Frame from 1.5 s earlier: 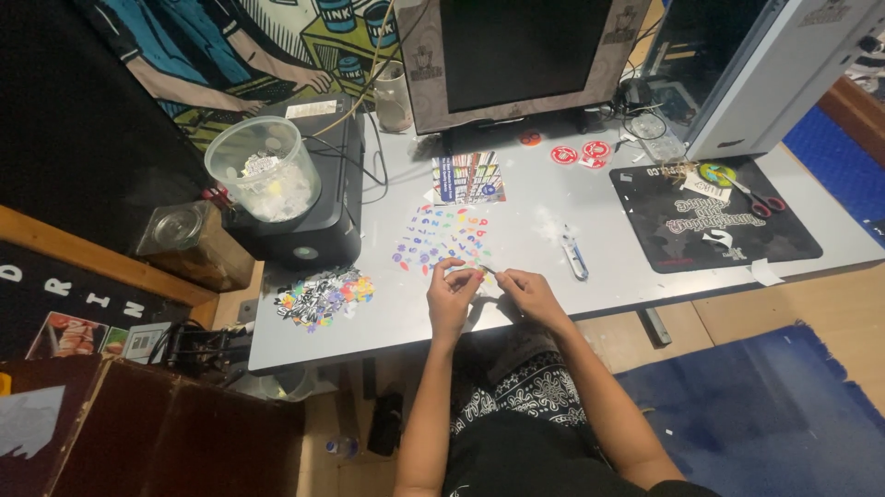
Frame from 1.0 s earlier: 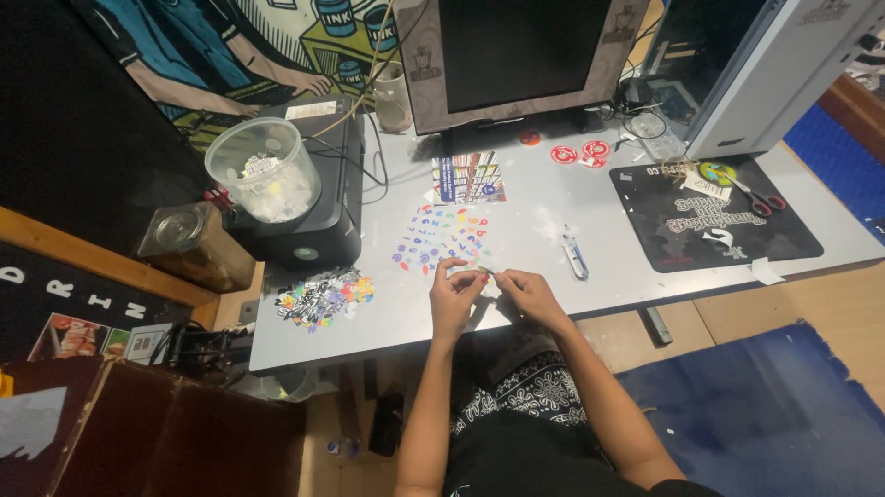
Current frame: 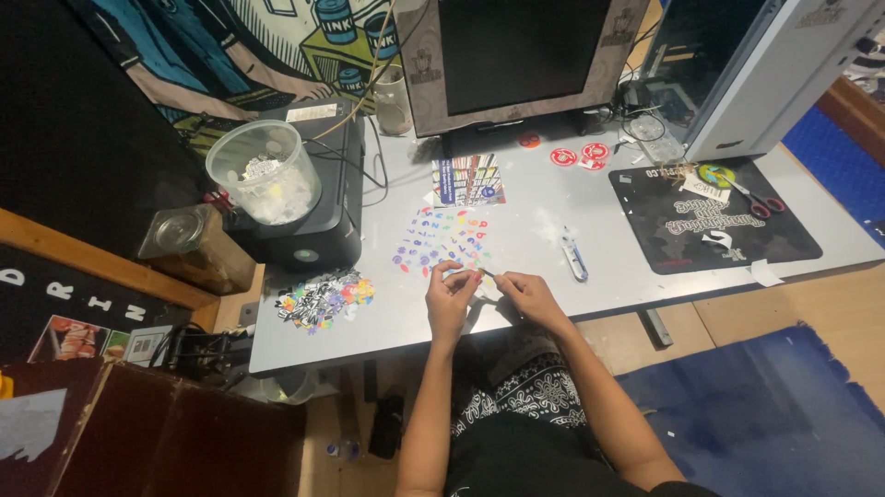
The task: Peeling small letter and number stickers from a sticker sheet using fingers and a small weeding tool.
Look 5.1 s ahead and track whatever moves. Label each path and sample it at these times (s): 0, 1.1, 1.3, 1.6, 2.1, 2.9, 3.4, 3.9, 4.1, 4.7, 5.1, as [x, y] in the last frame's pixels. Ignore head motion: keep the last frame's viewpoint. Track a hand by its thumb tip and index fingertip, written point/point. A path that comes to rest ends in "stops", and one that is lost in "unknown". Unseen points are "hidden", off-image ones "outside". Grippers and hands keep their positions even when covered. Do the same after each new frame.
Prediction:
small black snips: [495, 277] [497, 280] [496, 278] [496, 278] [496, 277] [495, 276] [520, 255] stops
small yellow sticker: [483, 273] [492, 279] [492, 277] [492, 277] [488, 274] [479, 271] [482, 276] [425, 282] [371, 291] hidden hidden
left hand: [479, 275]/[459, 268] [494, 281]/[477, 266] [492, 280]/[474, 264] [491, 278]/[473, 263] [488, 277]/[470, 265] [478, 274]/[461, 265] [478, 275]/[474, 267] [422, 290]/[419, 279] [369, 299]/[370, 291] [460, 289]/[454, 284] [512, 318]/[503, 295]
right hand: [497, 276]/[506, 300] [492, 270]/[506, 300] [494, 270]/[507, 298] [494, 272]/[507, 299] [495, 270]/[506, 298] [497, 272]/[509, 299] [528, 253]/[517, 274] [525, 253]/[506, 260] stops

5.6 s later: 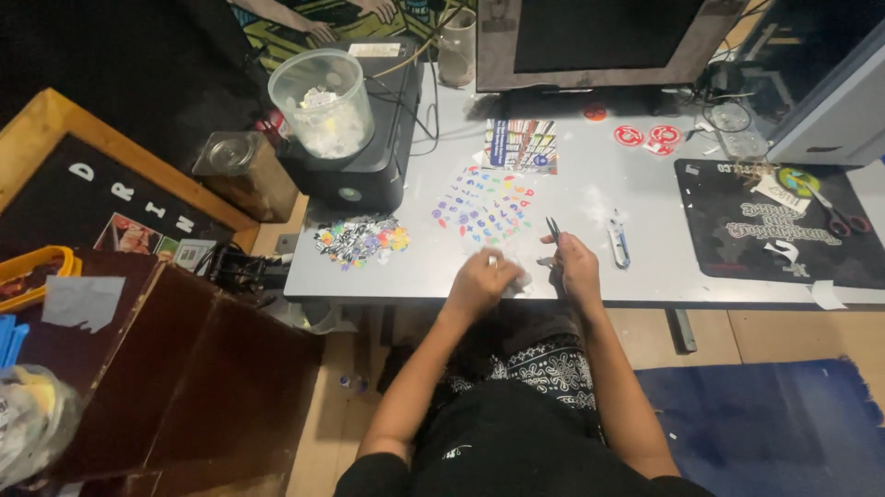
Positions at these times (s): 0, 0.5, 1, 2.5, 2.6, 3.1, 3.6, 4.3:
small black snips: [556, 233] [553, 245] [564, 239] [542, 242] stops
left hand: [521, 271]/[518, 272] [523, 241]/[523, 240] [539, 245]/[538, 244] [532, 244]/[519, 232] [531, 243]/[517, 232] [530, 244]/[514, 229] stops
right hand: [562, 234]/[544, 240] [525, 245]/[529, 246] [541, 240]/[544, 237] [548, 241]/[544, 265] [546, 242]/[544, 266] stops

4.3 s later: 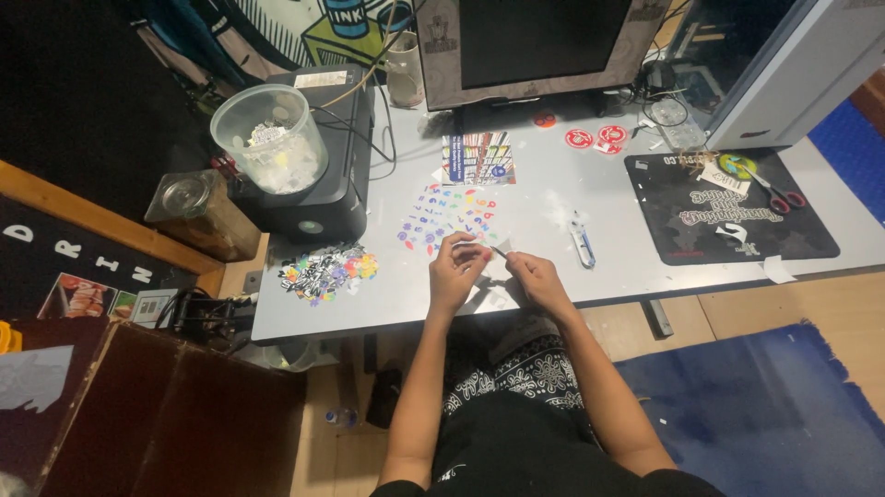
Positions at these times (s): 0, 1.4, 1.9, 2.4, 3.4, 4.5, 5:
left hand: [489, 255]/[472, 240] [483, 251]/[464, 239] [485, 256]/[469, 244] [493, 260]/[476, 246] [480, 252]/[461, 244] [478, 251]/[466, 242] [495, 257]/[488, 252]

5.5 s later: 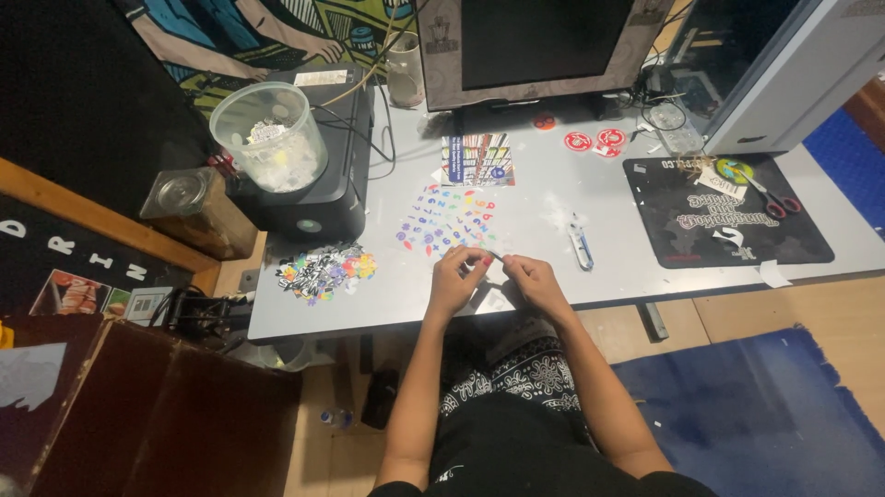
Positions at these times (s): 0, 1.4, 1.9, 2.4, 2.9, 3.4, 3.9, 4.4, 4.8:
small orange-red sticker: [491, 257] [489, 253] [498, 271] [494, 263] [484, 252] [475, 247] [483, 250] stops
left hand: [493, 259]/[489, 260] [489, 258]/[485, 259] [498, 271]/[494, 272] [490, 261]/[491, 266] [486, 256]/[484, 256] [476, 247]/[474, 247] [486, 252]/[482, 255] stops
right hand: [505, 256]/[514, 281] [506, 256]/[514, 283] [498, 261]/[499, 266] [497, 274]/[493, 270] [508, 256]/[500, 271] [505, 257]/[504, 277] stops

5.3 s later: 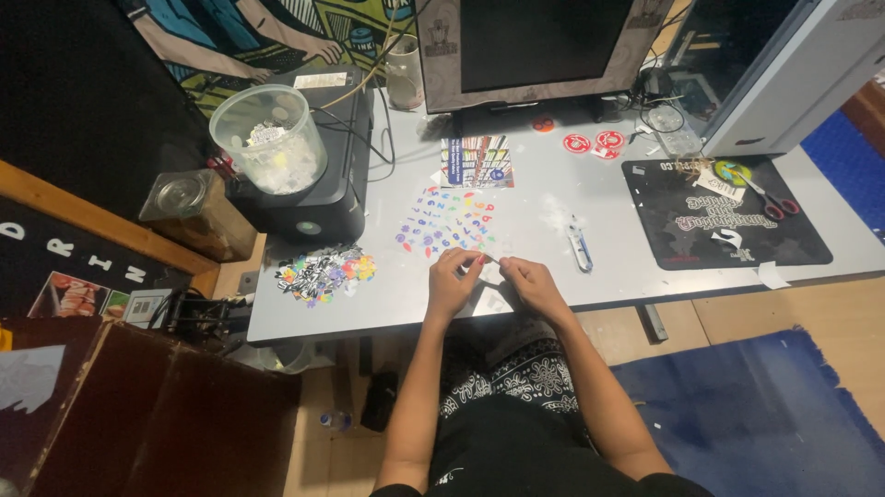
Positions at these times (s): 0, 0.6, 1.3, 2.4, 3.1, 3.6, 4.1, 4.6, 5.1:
small black snips: [498, 261] [498, 263] [498, 261] [513, 250] [528, 248] [528, 248] [549, 243] [560, 243] [534, 248]
number sticker sheet: [454, 232] [454, 232] [454, 232] [454, 232] [454, 232] [462, 230] [494, 244] [507, 226] [479, 220]
small orange-red sticker: [483, 255] [487, 259] [487, 257] [356, 268] hidden hidden hidden hidden hidden
left hand: [486, 257]/[485, 259] [489, 262]/[489, 265] [488, 260]/[486, 261] [357, 271]/[354, 272] [455, 272]/[441, 260] [457, 255]/[444, 243] [466, 255]/[475, 231] [507, 251]/[459, 228] [472, 239]/[473, 222]
right hand: [502, 258]/[511, 284] [501, 259]/[509, 284] [504, 259]/[505, 284] [522, 247]/[516, 271] [541, 242]/[522, 267] [543, 239]/[524, 265] [513, 253]/[537, 251] [526, 245]/[542, 252] [513, 256]/[521, 254]

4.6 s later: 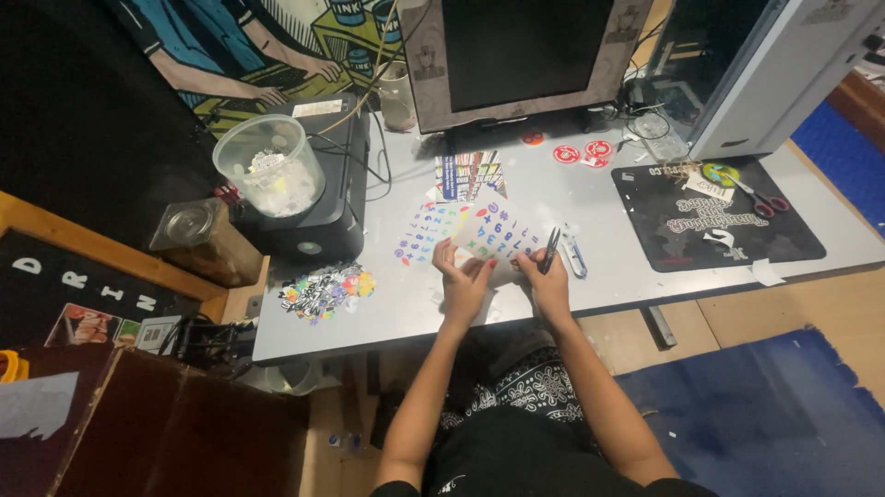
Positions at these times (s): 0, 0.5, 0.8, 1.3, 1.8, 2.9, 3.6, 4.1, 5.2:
small black snips: [550, 250] [524, 256] [497, 261] [495, 267] [500, 265] [507, 266] [498, 264] [493, 271] hidden
number sticker sheet: [498, 236] [470, 232] [450, 239] [476, 231] [489, 237] [491, 231] [504, 253] [502, 250] [508, 265]
left hand: [498, 260]/[451, 240] [465, 251]/[465, 234] [455, 253]/[437, 225] [478, 263]/[462, 230] [491, 272]/[479, 235] [487, 264]/[475, 240] [505, 289]/[487, 241] [488, 273]/[488, 251] [495, 292]/[495, 262]
right hand: [518, 254]/[533, 259] [505, 265]/[512, 262] [497, 267]/[486, 273] [502, 261]/[495, 291] [504, 263]/[505, 287] [505, 262]/[498, 263] [486, 261]/[497, 265] [473, 263]/[501, 268] [484, 286]/[500, 258]

